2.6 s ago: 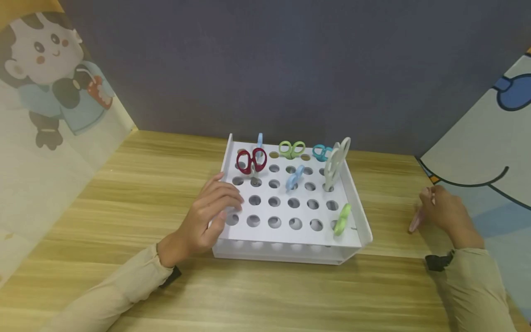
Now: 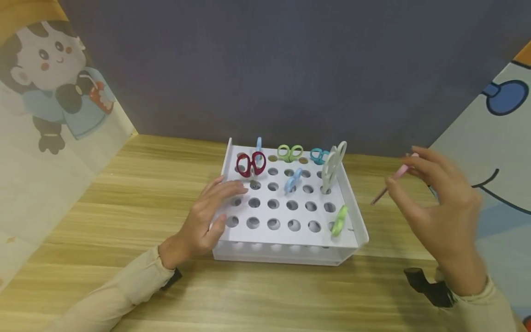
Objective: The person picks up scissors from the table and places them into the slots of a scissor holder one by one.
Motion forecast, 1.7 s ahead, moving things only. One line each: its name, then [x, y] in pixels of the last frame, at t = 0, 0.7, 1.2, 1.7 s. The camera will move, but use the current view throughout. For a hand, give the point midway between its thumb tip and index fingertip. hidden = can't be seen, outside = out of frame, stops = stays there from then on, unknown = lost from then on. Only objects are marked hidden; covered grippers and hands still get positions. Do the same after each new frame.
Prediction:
pink scissors: [394, 178] [359, 185] [306, 193] hidden
right hand: [403, 168] [367, 184] [307, 195] unknown

